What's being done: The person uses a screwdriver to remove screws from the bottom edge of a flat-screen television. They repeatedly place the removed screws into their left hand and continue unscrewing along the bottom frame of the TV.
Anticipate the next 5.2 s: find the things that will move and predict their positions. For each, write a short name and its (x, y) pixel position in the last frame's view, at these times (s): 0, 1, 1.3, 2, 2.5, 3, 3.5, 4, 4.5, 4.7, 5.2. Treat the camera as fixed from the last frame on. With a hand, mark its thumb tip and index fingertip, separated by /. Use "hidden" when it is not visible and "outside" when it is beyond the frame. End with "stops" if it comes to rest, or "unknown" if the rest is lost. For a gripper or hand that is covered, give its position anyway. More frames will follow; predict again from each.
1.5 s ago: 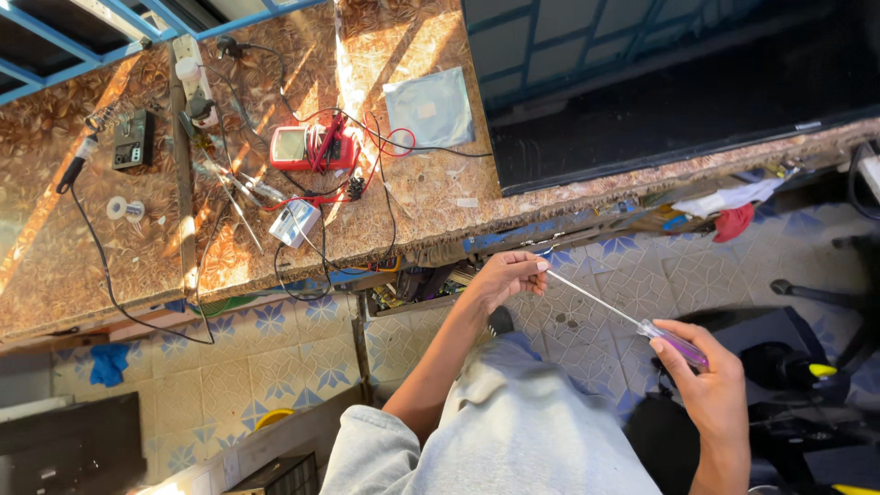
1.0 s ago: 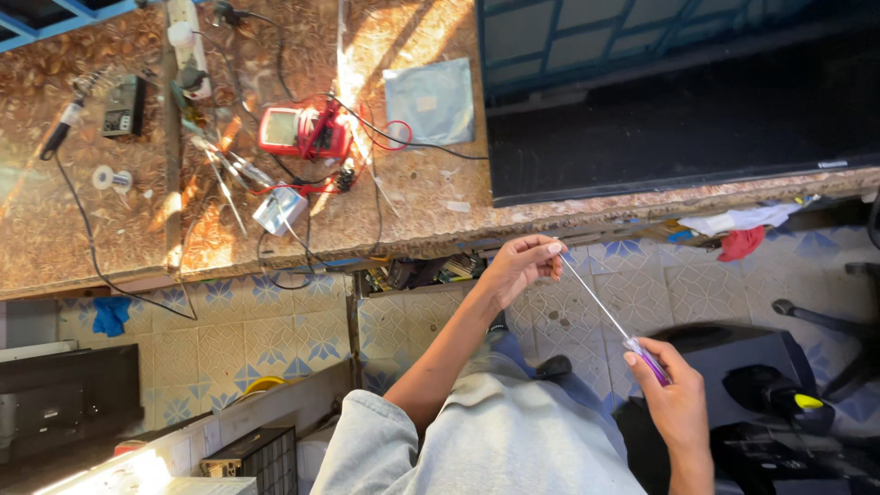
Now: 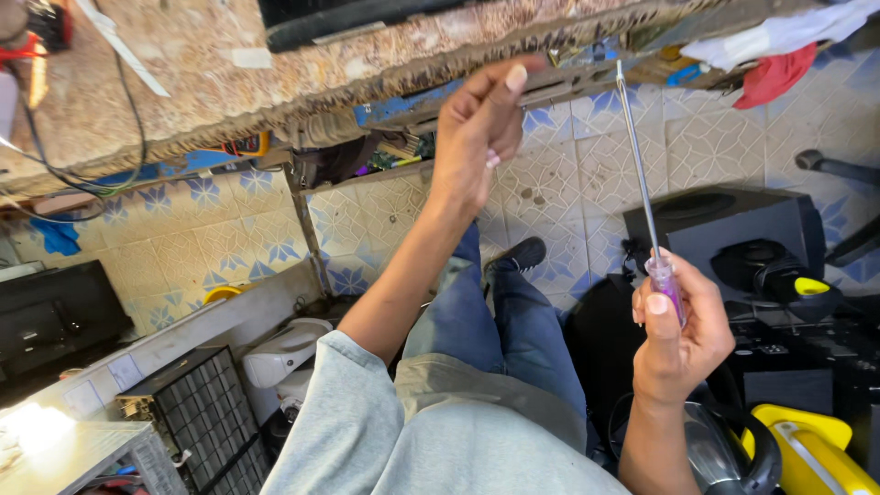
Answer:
purple-handled screwdriver: (650, 220) (541, 168) (536, 154) (532, 140) (527, 155) (526, 143) (517, 157) (518, 147) (515, 142) (512, 149) (500, 140)
left hand: (514, 80)/(539, 67) (472, 40)/(441, 78) (459, 20)/(437, 76) (450, 0)/(441, 63) outside/(430, 67) outside/(432, 1) outside/(417, 27) outside/(424, 33) outside/(415, 19) outside/(408, 14) outside/(403, 19)
right hand: (656, 292)/(660, 257) (543, 239)/(563, 203) (537, 229)/(559, 196) (536, 220)/(555, 186) (539, 223)/(538, 190) (532, 210)/(528, 206) (522, 211)/(522, 210) (526, 200)/(525, 206) (531, 186)/(518, 189) (496, 197)/(538, 190) (523, 182)/(491, 213)

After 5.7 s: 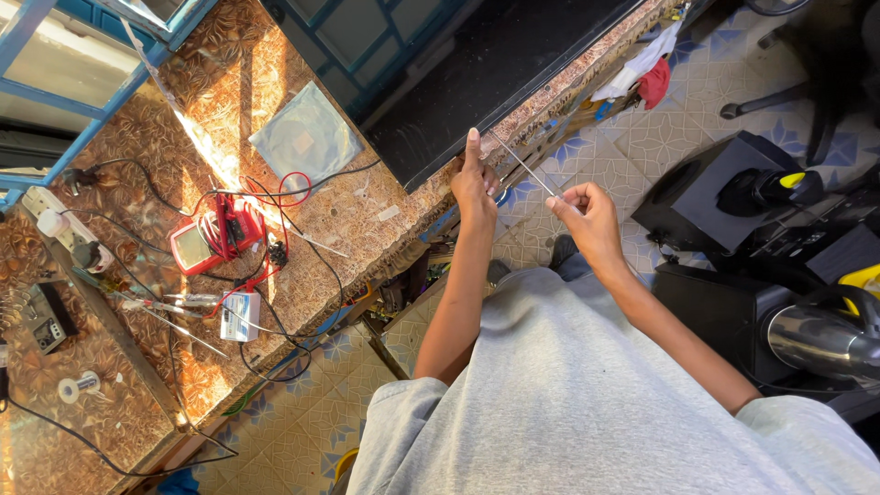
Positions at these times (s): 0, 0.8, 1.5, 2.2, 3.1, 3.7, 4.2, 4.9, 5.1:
purple-handled screwdriver: (538, 180) (536, 182) (536, 183) (534, 183) (535, 196) (537, 211) (528, 226) (532, 250) (518, 257)
left hand: (474, 135)/(479, 159) (478, 133)/(484, 155) (477, 134)/(486, 153) (487, 146)/(493, 147) (491, 146)/(506, 143) (470, 170)/(491, 171) (355, 208)/(353, 206) (338, 210)/(334, 203) (342, 206)/(333, 202)
right hand: (549, 201)/(564, 200) (557, 193)/(550, 211) (558, 188)/(551, 203) (551, 196)/(551, 206) (552, 213)/(555, 219) (553, 231)/(565, 226) (553, 243)/(561, 238) (559, 264)/(564, 263) (545, 272)/(551, 271)

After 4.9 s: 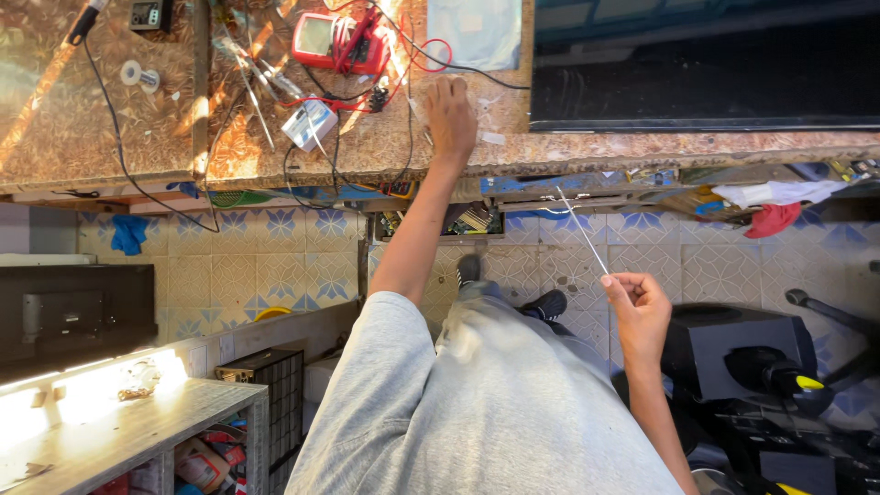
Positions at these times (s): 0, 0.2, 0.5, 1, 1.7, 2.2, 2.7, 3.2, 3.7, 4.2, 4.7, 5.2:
purple-handled screwdriver: (594, 250) (578, 248) (559, 243) (565, 243) (627, 246) (618, 232) (603, 223) (596, 212) stops
left hand: (461, 97)/(462, 88) (467, 95)/(463, 86) (391, 36)/(368, 3) (450, 93)/(460, 94) (627, 137)/(641, 133) (608, 115)/(617, 104) (598, 106)/(598, 89) (620, 117)/(608, 90) (618, 118)/(612, 95) stops
right hand: (607, 278)/(611, 281) (591, 275)/(595, 279) (567, 271)/(572, 273) (563, 267)/(570, 272) (616, 277)/(623, 280) (617, 263)/(627, 268) (608, 259)/(623, 263) (603, 248)/(618, 252) (602, 246)/(618, 249) stops

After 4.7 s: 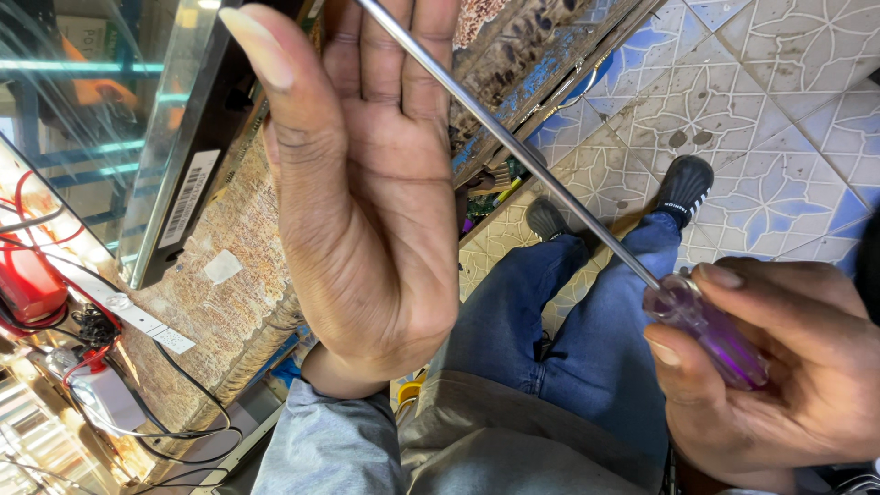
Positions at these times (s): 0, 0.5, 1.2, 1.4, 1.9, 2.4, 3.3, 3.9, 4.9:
purple-handled screwdriver: (580, 209) (570, 207) (561, 202) (564, 205) (572, 262) (541, 221) (545, 316) (576, 284) (591, 237)
left hand: (258, 57)/outside (249, 57)/outside (254, 51)/outside (263, 50)/outside outside outside (274, 21)/outside outside outside
right hand: (660, 321)/(717, 274) (651, 320)/(708, 269) (640, 320)/(704, 268) (647, 335)/(705, 286) (700, 378)/(627, 324) (566, 326)/(599, 262) (529, 383)/(615, 329) (567, 363)/(668, 311) (681, 282)/(608, 302)

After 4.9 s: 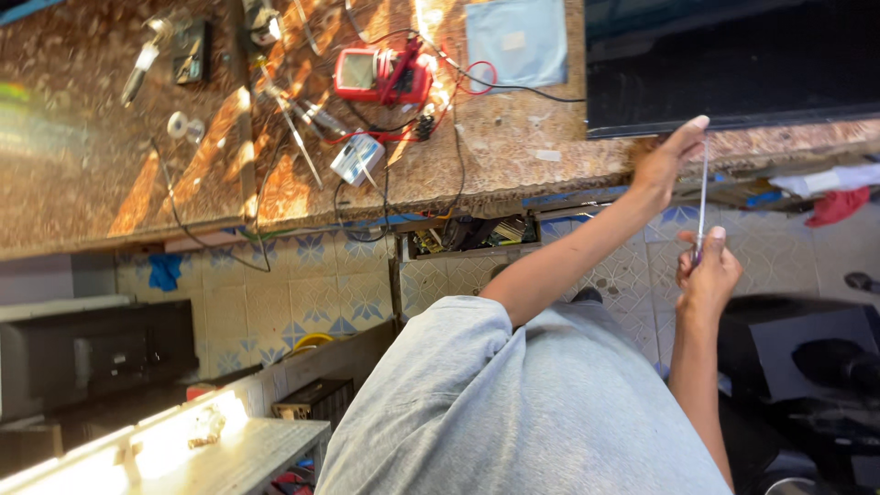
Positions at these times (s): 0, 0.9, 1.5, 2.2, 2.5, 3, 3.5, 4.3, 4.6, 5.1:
right hand: (720, 229)/(683, 238) (718, 228)/(694, 244) (721, 229)/(698, 246) (706, 231)/(704, 237) (707, 236)/(708, 250) (697, 237)/(716, 244) (693, 235)/(712, 242) (717, 233)/(687, 244) (688, 236)/(708, 244) (714, 230)/(683, 246)

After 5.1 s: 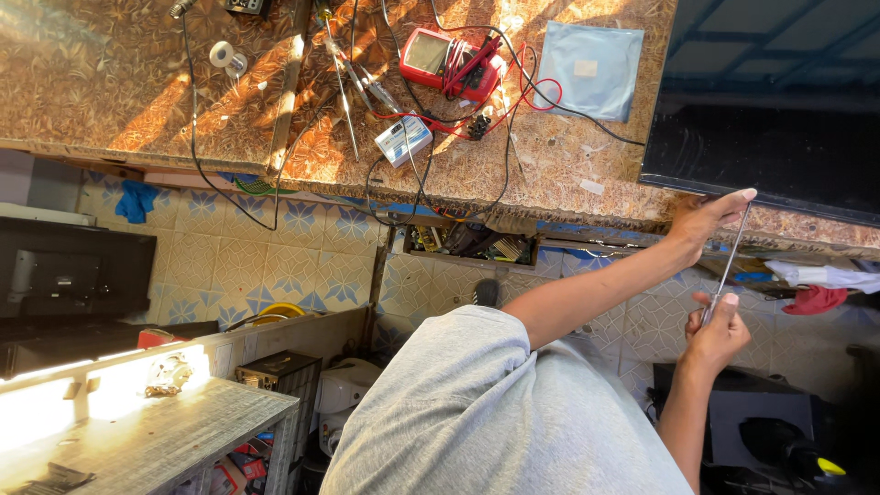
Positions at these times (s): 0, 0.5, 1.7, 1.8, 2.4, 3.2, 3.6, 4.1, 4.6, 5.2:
right hand: (732, 295)/(697, 303) (720, 293)/(720, 312) (725, 292)/(734, 305) (726, 292)/(725, 304) (726, 290)/(739, 301) (728, 293)/(740, 305) (737, 293)/(736, 307) stops

